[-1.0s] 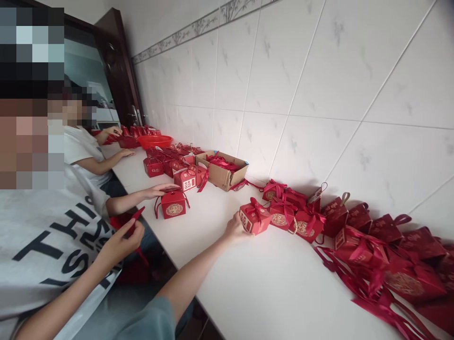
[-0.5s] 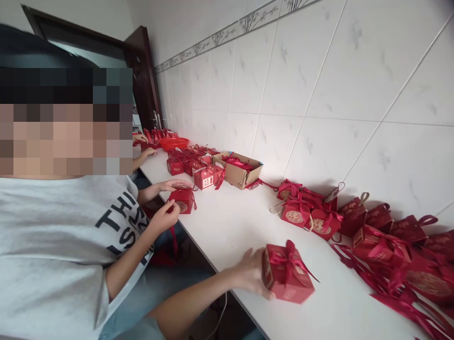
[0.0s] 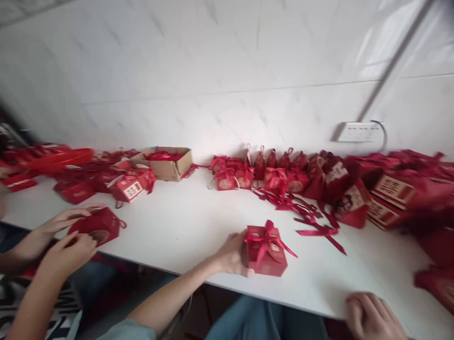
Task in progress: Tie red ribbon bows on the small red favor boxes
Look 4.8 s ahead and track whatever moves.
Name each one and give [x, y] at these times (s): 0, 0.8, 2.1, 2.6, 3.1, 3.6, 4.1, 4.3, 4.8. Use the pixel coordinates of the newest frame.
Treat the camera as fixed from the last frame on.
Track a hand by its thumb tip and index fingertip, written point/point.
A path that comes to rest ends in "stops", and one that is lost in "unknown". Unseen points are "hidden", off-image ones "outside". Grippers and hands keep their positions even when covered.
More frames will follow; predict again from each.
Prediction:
small red favor box: [265, 252] [260, 249] [240, 241] [234, 236] [235, 241] [242, 252] [249, 281] [249, 281] [277, 292]
red satin ribbon: [267, 240] [260, 234] [258, 245] [257, 244] [259, 246] [253, 238] [245, 239] [237, 243] [260, 245]
left hand: [255, 269]/[264, 246] [233, 263]/[235, 268] [234, 247]/[239, 261] [243, 266]/[243, 268] [238, 255]/[237, 263] [242, 245]/[239, 251] [226, 241]/[222, 251] [213, 242]/[208, 251] [187, 229]/[181, 236]
right hand: [356, 297]/[351, 306] [331, 279]/[323, 285] unknown

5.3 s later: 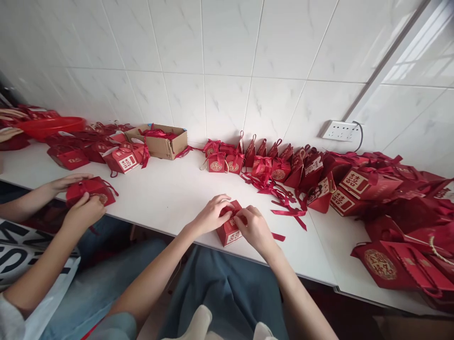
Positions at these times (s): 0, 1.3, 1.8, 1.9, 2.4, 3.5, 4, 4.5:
small red favor box: [231, 225] [219, 230] [225, 226] [228, 228] [233, 230] [239, 233] [243, 234] [244, 234]
red satin ribbon: [234, 215] [237, 223] [238, 221] [238, 221] [239, 223] [238, 225] [240, 226] [243, 226]
left hand: [230, 214]/[234, 212] [234, 222]/[234, 227] [233, 218]/[235, 225] [233, 218]/[234, 225] [234, 221]/[236, 226] [235, 226]/[234, 230] [235, 226]/[235, 226] [237, 227]/[238, 228]
right hand: [236, 217]/[235, 220] [213, 213]/[218, 183] [242, 223]/[239, 222] [242, 222]/[239, 226] [241, 222]/[240, 226] [244, 224]/[240, 227] [243, 229]/[242, 229] [245, 225]/[249, 233]

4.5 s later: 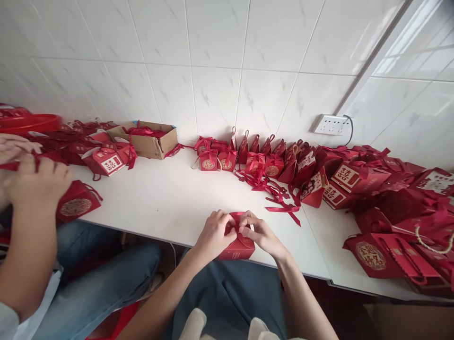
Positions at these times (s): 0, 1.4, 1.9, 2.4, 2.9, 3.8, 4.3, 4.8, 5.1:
red satin ribbon: [238, 228] [198, 204] hidden hidden [255, 240] [251, 219] [251, 219] [260, 226] [262, 226]
left hand: [232, 228]/[232, 229] [131, 198]/[150, 203] [70, 202]/[84, 203] [83, 197]/[84, 206] [224, 230]/[227, 228] [208, 228]/[210, 226] [197, 213]/[192, 226] [218, 224]/[219, 229] [225, 223]/[222, 221]

